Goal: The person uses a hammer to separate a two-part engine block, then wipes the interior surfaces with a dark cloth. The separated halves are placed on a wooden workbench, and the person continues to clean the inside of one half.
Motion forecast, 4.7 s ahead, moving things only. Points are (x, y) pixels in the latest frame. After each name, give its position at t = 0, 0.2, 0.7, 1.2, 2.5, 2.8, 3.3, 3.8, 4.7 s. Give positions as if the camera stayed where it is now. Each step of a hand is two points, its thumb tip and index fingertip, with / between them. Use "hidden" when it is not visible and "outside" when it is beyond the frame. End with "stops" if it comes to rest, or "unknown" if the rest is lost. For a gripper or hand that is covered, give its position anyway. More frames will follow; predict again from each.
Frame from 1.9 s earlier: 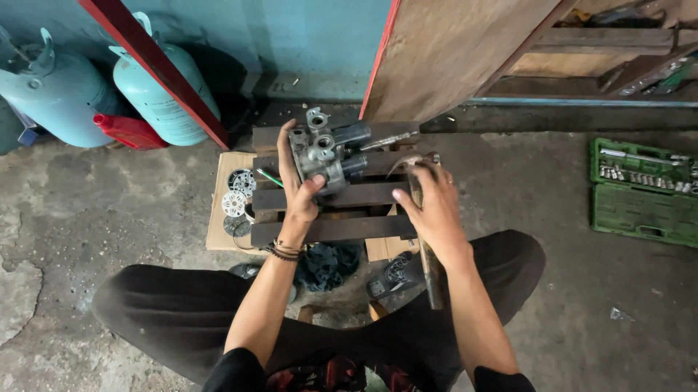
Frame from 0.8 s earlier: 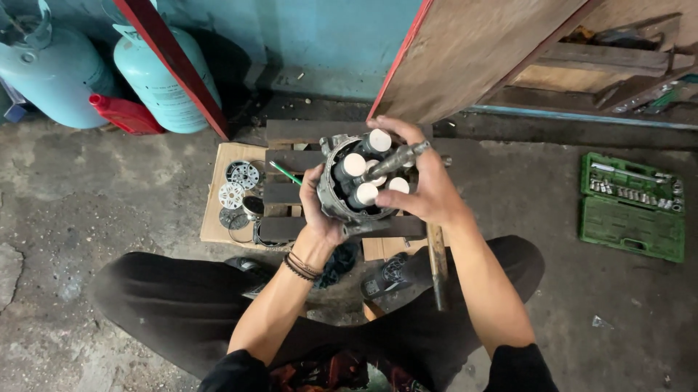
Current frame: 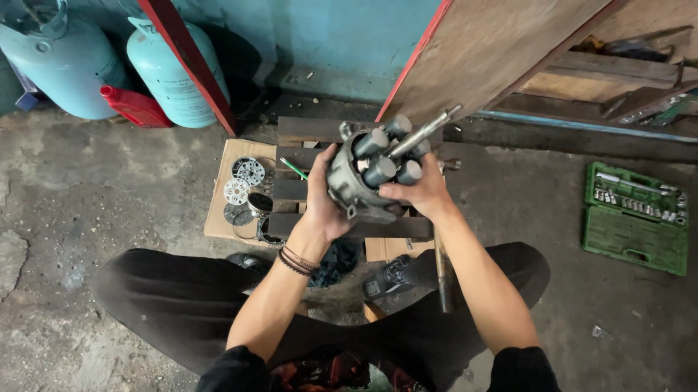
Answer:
metal engine block with pistons and shaft: (373, 172) (376, 166) (386, 160) (381, 154) (369, 153) stops
left hand: (332, 141)/(366, 150) (332, 130)/(375, 149) (342, 137)/(373, 150) (351, 157)/(350, 170) (388, 187)/(353, 114) (387, 184)/(351, 118) (368, 173)/(337, 114) (358, 280)/(341, 292) (344, 269)/(345, 257)
right hand: (366, 195)/(386, 150) (376, 172)/(396, 144) (375, 170)/(395, 141) (369, 176)/(387, 140) (383, 171)/(389, 141) (391, 159)/(393, 156) (445, 197)/(437, 207) (398, 292)/(396, 287) (375, 293)/(375, 293)

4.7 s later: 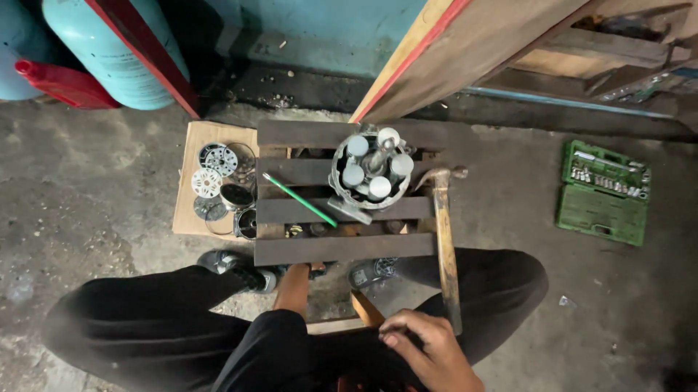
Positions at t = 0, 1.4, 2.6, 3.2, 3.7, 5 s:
dark cloth: hidden (404, 310) (374, 243) (374, 248) (362, 235) (376, 246)
left hand: (327, 266)/(327, 252) (397, 315)/(403, 296) (355, 169)/(358, 136) (356, 170)/(363, 141) (348, 157)/(340, 132) (347, 169)/(345, 147)
right hand: (386, 337)/(384, 334) (431, 301)/(411, 299) (393, 210)/(398, 191) (415, 196)/(425, 163) (385, 219)/(381, 219) (422, 140)/(411, 131)

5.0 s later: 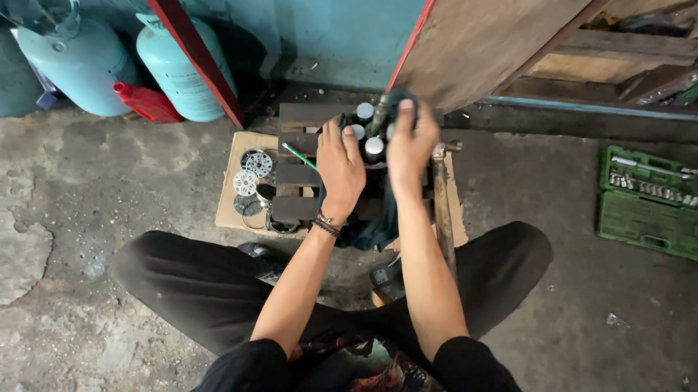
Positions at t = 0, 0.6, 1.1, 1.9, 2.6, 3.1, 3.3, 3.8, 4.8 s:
dark cloth: (376, 207) (358, 212) (338, 215) stops
left hand: (343, 128)/(345, 116) (330, 131)/(327, 133) (347, 155)/(350, 125) (347, 142)/(350, 131) (354, 142)/(346, 127) (349, 123)/(350, 122) (346, 122)/(348, 123) (354, 136)/(346, 128) (354, 117)/(358, 123)
right hand: (406, 104)/(398, 99) (382, 178)/(402, 153) (386, 151)/(394, 118) (382, 154)/(386, 127) (382, 151)/(383, 127) (377, 145)/(382, 127) (374, 145)/(382, 128) (376, 143)/(382, 127) (381, 133)/(380, 120)

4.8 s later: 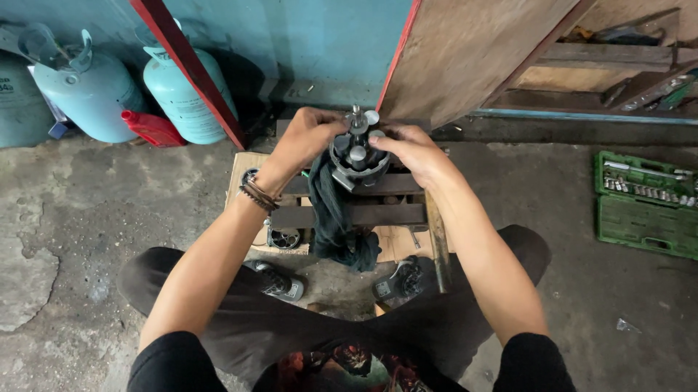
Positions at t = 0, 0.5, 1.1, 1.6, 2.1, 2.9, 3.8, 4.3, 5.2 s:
dark cloth: (336, 218) (336, 218) (336, 218) (336, 218) (336, 218) (322, 200) (337, 212) (336, 212) (340, 206)
small metal bearing ring with washers: (358, 123) (355, 101) (346, 169) (351, 188) hidden hidden (337, 211) (339, 204) (313, 203)
left hand: (344, 128)/(349, 134) (344, 104)/(350, 112) (333, 173)/(335, 178) (282, 180)/(284, 183) (305, 189)/(305, 198) (308, 198)/(312, 209) (338, 211)/(312, 218) (342, 202)/(308, 213) (301, 208)/(326, 203)
right hand: (371, 142)/(370, 130) (382, 131)/(401, 99) (350, 173)/(346, 170) (356, 186)/(352, 184) (332, 209)/(332, 198) (341, 224)/(326, 213) (334, 220)/(344, 210) (343, 216)/(356, 202) (364, 197)/(366, 180)

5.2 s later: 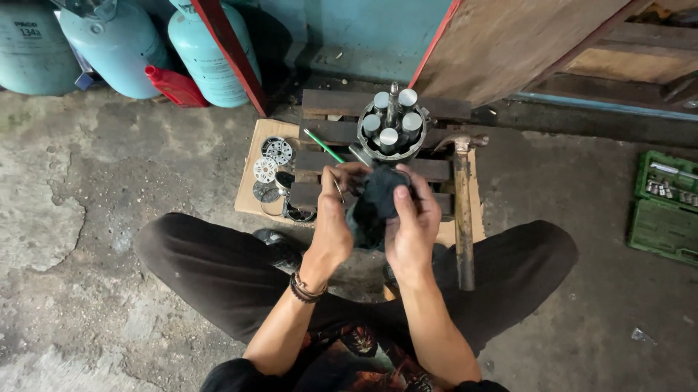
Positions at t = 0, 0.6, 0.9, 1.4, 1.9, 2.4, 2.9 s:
dark cloth: (376, 201) (356, 195) (356, 193) (359, 185) (369, 186) (373, 198) (365, 192)
small metal bearing ring with washers: (339, 189) hidden hidden hidden hidden (362, 174) (319, 173)
left hand: (328, 196)/(353, 190) (330, 182)/(355, 153) (322, 177)/(361, 144) (333, 159)/(359, 132) (337, 184)/(362, 155) (366, 185)/(361, 169) (317, 173)/(317, 172)
right hand: (393, 187)/(397, 169) (374, 188)/(369, 173) (363, 175)/(354, 164) (365, 178)/(356, 167) (366, 180)/(361, 174) (366, 173)/(368, 175) (378, 168)/(375, 172)

